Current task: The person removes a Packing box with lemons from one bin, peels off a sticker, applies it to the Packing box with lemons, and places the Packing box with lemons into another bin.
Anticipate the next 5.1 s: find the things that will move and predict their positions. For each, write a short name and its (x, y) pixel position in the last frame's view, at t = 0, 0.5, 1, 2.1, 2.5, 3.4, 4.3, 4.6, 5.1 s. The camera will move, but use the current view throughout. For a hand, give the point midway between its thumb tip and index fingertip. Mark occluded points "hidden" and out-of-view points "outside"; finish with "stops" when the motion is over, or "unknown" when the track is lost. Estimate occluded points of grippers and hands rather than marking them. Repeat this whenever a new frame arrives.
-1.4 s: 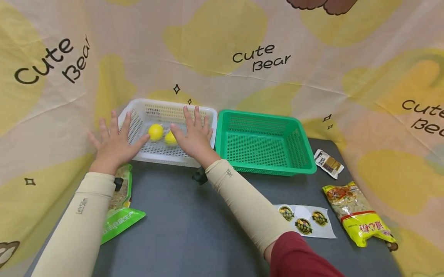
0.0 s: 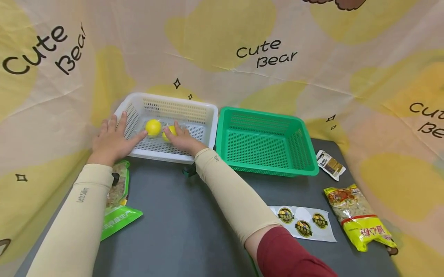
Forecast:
clear plastic box of lemons: (161, 131) (165, 125) (168, 122) (215, 133) (226, 167) (215, 191) stops
right hand: (167, 124) (178, 119) (184, 116) (234, 132) (249, 170) (234, 193) (230, 193) (230, 193) (266, 193)

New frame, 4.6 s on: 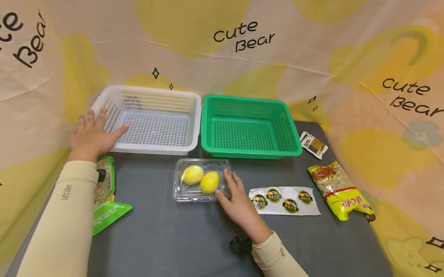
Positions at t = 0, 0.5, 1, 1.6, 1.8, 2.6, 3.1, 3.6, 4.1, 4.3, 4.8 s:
round black and gold sticker: (273, 195) (273, 195) (273, 195) (273, 195) (273, 195) (274, 192) (273, 193) (274, 195) (293, 187) (296, 186) (281, 180)
left hand: (109, 116) (109, 116) (139, 116) (270, 210) (270, 211) (264, 211) (263, 212) unknown
right hand: (218, 181) (252, 178) (285, 189) (278, 191) (278, 192) (278, 193) (279, 194) (281, 196) (297, 193) (302, 192) (286, 185)

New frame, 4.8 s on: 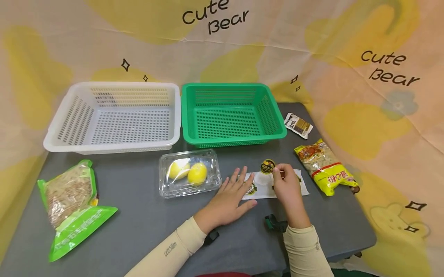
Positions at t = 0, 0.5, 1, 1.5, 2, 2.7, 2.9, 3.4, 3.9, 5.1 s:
clear plastic box of lemons: (189, 173) (189, 173) (189, 173) (190, 172) (189, 172) (190, 171) (191, 171) (190, 171) (191, 171) (200, 167)
round black and gold sticker: (268, 166) (219, 165) (191, 167) (190, 168) (187, 166) (190, 168) (193, 169) (193, 169) (193, 169) (202, 163)
left hand: (252, 188) (207, 165) (180, 162) (178, 161) (178, 172) (182, 177) (184, 174) (183, 174) (183, 184) (178, 167)
right hand: (273, 171) (227, 165) (198, 165) (196, 160) (185, 176) (190, 175) (192, 175) (200, 175) (203, 175) (218, 173)

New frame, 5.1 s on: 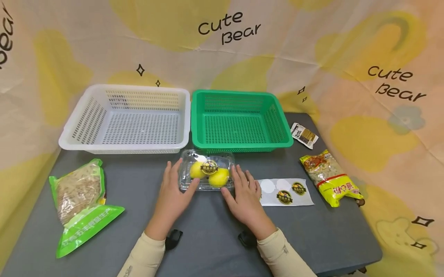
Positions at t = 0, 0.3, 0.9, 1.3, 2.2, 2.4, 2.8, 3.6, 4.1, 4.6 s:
clear plastic box of lemons: (207, 171) (207, 170) (207, 171) (207, 170) (206, 174) (208, 176) (222, 173) (235, 117) (236, 123) (236, 124)
round black and gold sticker: (209, 167) (209, 167) (209, 167) (209, 167) (210, 170) (212, 172) (224, 170) (238, 114) (234, 119) (235, 119)
left hand: (186, 170) (191, 171) (191, 170) (191, 170) (190, 173) (191, 175) (200, 173) (225, 109) (228, 114) (231, 114)
right hand: (224, 178) (231, 176) (288, 129) (277, 114) stops

